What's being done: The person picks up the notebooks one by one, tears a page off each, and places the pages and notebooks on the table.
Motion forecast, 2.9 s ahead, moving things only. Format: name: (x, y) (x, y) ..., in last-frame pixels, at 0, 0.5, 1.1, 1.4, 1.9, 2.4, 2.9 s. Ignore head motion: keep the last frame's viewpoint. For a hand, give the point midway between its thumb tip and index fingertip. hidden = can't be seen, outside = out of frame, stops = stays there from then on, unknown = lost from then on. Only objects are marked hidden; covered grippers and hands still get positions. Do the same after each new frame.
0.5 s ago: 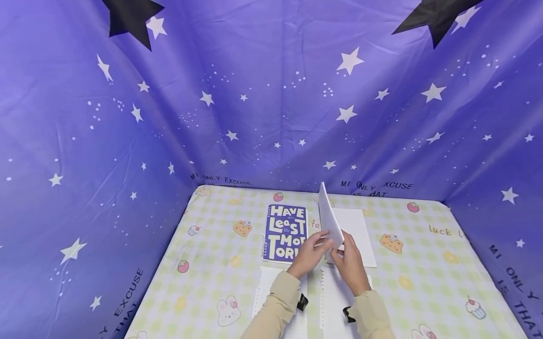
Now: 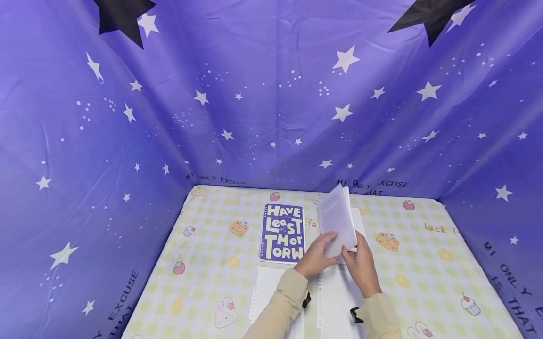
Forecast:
lavender spiral notebook: (339, 223) (343, 226) (345, 230) stops
left hand: (345, 246) (345, 248) (345, 254) (346, 257) (346, 261) (345, 261) (345, 252)
right hand: (356, 240) (368, 242) (377, 250) (377, 254) (373, 257) stops

